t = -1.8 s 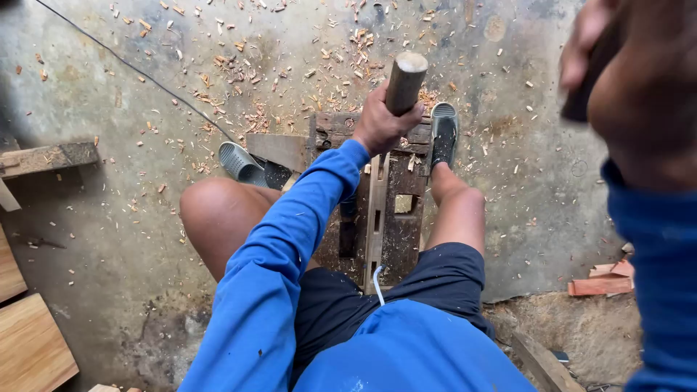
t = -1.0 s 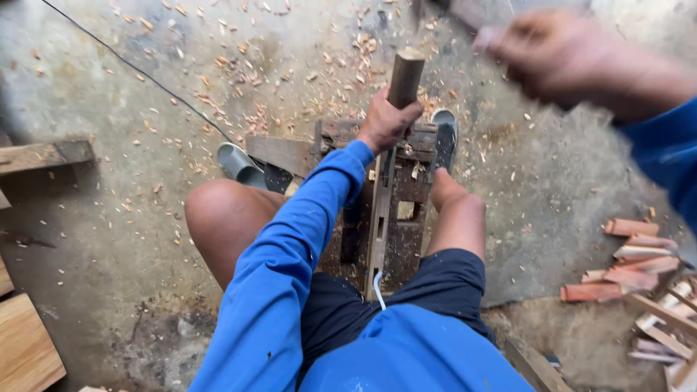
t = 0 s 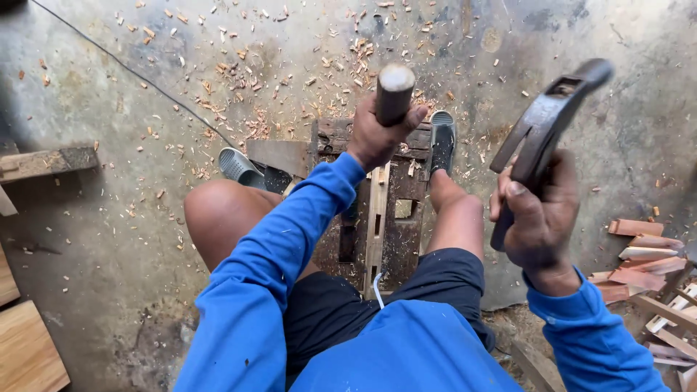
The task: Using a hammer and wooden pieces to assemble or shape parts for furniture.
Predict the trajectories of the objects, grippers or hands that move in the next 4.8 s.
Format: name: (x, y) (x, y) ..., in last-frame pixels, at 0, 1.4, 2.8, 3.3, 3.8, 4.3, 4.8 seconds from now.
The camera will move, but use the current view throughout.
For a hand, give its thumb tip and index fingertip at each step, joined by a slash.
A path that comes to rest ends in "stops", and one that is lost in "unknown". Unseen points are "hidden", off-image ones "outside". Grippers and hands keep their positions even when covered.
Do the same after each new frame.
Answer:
claw hammer: (539, 142) (552, 50) (624, 68) (582, 85) (520, 34) (520, 159) (463, 268)
chisel with plain wooden handle: (392, 107) (399, 91) (402, 100) (399, 95) (391, 84) (359, 171) (377, 149)
left hand: (424, 114)/(410, 110) (418, 101)/(410, 97) (422, 112)/(415, 105) (418, 108)/(408, 102) (409, 97)/(402, 96) (390, 187)/(398, 167) (404, 154)/(395, 144)
right hand: (516, 180)/(526, 169) (527, 14)/(527, 33) (621, 76)/(585, 93) outside/(569, 44) outside/(510, 17) (513, 164)/(501, 177) (460, 273)/(448, 283)

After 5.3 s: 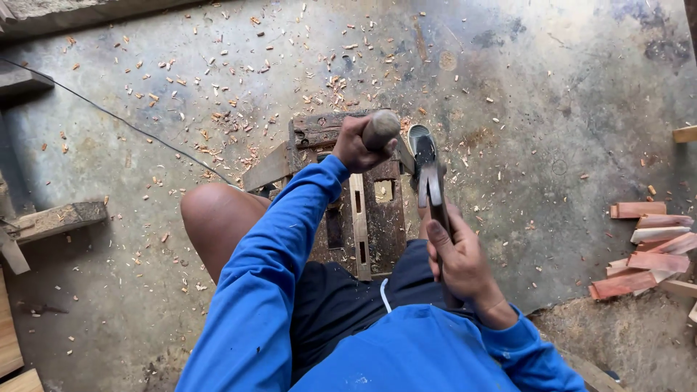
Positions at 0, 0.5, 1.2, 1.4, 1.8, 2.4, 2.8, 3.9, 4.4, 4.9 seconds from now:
claw hammer: (437, 207) (397, 125) (453, 230) (456, 251) (445, 244) (441, 237) (433, 237) (430, 235) stops
chisel with plain wooden handle: (377, 136) (365, 140) (386, 122) (377, 205) (336, 139) (335, 132) (345, 150) (336, 102) (343, 131) (367, 186)
left hand: (393, 141)/(391, 127) (385, 147)/(380, 139) (411, 119)/(406, 107) (379, 240)/(394, 231) (359, 117)/(342, 117) (355, 125)/(331, 111) (369, 152)/(338, 136) (351, 91)/(329, 70) (357, 132)/(332, 112) (387, 200)/(380, 178)
right hand: (433, 226)/(427, 229) (398, 159)/(416, 147) (443, 242)/(438, 243) (447, 261)/(442, 272) (440, 259)/(436, 271) (437, 250)/(432, 263) (430, 250)/(426, 262) stops

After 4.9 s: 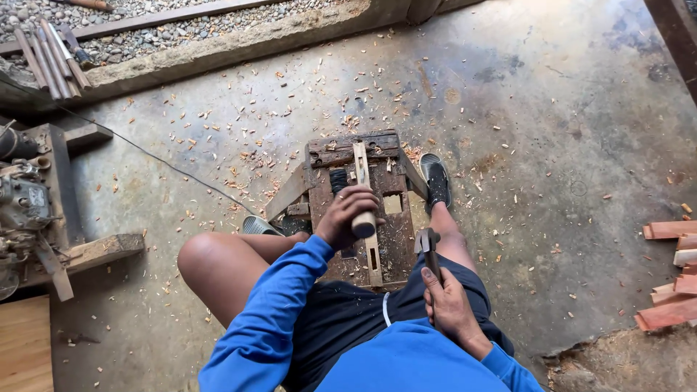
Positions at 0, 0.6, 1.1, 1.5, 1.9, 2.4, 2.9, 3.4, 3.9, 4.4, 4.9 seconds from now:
claw hammer: (429, 256) (392, 261) (405, 315) (415, 361) (407, 282) (422, 255) (415, 289) (403, 285) (404, 303) (426, 241) (425, 145)
chisel with plain wooden handle: (364, 210) (375, 222) (374, 219) (375, 225) (372, 196) (375, 207) (376, 208) (383, 215) (364, 141) (339, 125) (354, 135)
left hand: (384, 223)/(375, 202) (381, 224)/(387, 216) (381, 227)/(388, 216) (382, 231)/(390, 221) (383, 196)/(384, 184) (380, 209)/(386, 199) (380, 208)/(389, 201) (385, 218)/(397, 209) (381, 142)/(367, 121) (358, 124)/(352, 113) (372, 131)/(360, 118)
right hand: (426, 271)/(428, 286) (402, 273)/(409, 260) (403, 301)/(410, 292) (397, 301)/(412, 288) (406, 285)/(417, 272) (410, 278)/(423, 267) (415, 306)/(424, 290) (412, 299)/(428, 289) (412, 317)/(426, 306) (416, 262)/(424, 263) (418, 170)/(425, 173)

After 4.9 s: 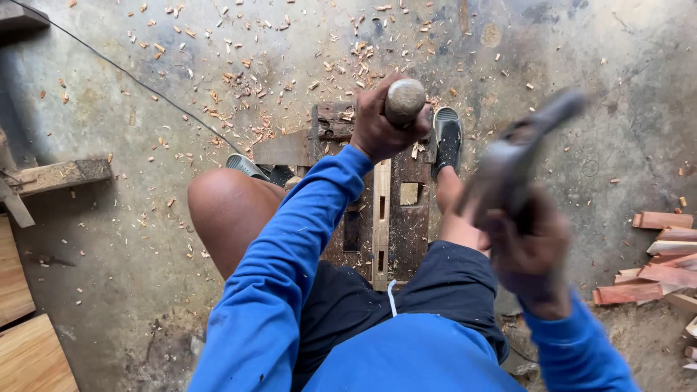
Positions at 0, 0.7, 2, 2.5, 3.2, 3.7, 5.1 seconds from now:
claw hammer: (512, 174) (458, 148) (462, 231) (460, 230) (554, 171) (420, 106) (382, 236)
chisel with plain wooden handle: (401, 109) (396, 167) (396, 114) (380, 112) (366, 113) (382, 110) (389, 204)
left hand: (426, 110)/(414, 86) (422, 164)/(413, 147) (433, 112)/(419, 112) (414, 111)/(403, 113) (396, 108)/(386, 105) (412, 114)/(397, 88) (424, 210)/(406, 191)
right hand: (495, 209)/(499, 208) (455, 177)/(472, 167) (455, 245)/(443, 256) (452, 241)/(439, 243) (510, 227)/(503, 207) (427, 154)/(455, 133) (384, 256)/(403, 250)

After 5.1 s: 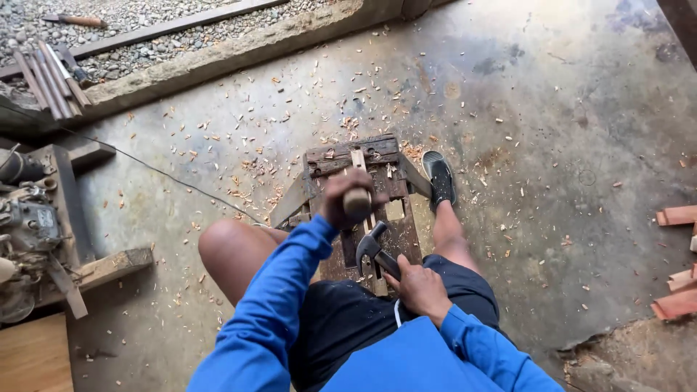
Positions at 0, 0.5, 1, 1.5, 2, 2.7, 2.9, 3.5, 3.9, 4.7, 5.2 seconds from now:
claw hammer: (381, 257) (400, 263) (450, 321) (396, 271) (400, 297) (391, 272) (392, 271) (390, 272) (390, 273) (420, 241) (446, 102)
chisel with plain wooden handle: (357, 199) (368, 231) (371, 224) (374, 228) (375, 217) (372, 153) (375, 152) (369, 158) (372, 157) (344, 107) (358, 115)
left hand: (387, 202)/(365, 185) (387, 253)/(383, 237) (397, 233)/(389, 225) (394, 237)/(393, 229) (395, 220)/(390, 212) (370, 169)/(371, 153) (370, 166)/(373, 153) (365, 171)/(363, 161) (363, 169)/(364, 161) (368, 104)/(359, 105) (384, 119)/(375, 117)
right hand: (386, 274)/(403, 268) (405, 285)/(421, 278) (418, 285)/(431, 275) (409, 271)/(418, 264) (410, 300)/(416, 281) (404, 284)/(412, 268) (402, 282)/(413, 268) (403, 285)/(410, 267) (401, 285)/(413, 273) (416, 260)/(423, 254) (435, 131)/(433, 119)

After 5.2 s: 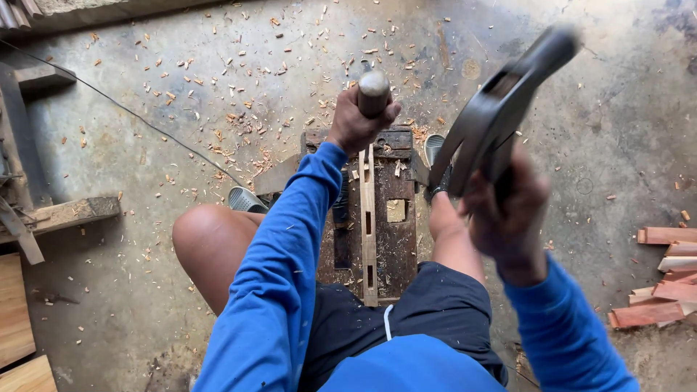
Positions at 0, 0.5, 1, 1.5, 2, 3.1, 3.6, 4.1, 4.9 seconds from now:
claw hammer: (499, 136) (437, 36) (452, 173) (472, 224) (469, 238) (454, 245) (444, 237) (441, 234) (469, 180)
chisel with plain wooden handle: (371, 107) (373, 100) (361, 91) (393, 92) (387, 132) (388, 159) stops
chisel with black wrapped handle: (341, 204) (341, 204) (341, 204) hidden hidden (370, 103) (386, 100) (394, 106) (402, 110)
left hand: (400, 107)/(389, 102) (400, 104)/(393, 96) (385, 91)/(376, 89) (408, 70)/(400, 80) (399, 133)/(388, 97) (385, 99)/(377, 73) (411, 100)/(397, 73) (421, 109)/(408, 85) (425, 114)/(412, 89)
right hand: (477, 172)/(475, 151) (406, 78)/(418, 75) (446, 180)/(440, 192) (466, 234)/(456, 247) (463, 242)/(455, 257) (452, 251)/(442, 266) (440, 246)/(432, 261) (437, 240)/(429, 254) (459, 192)/(451, 200)

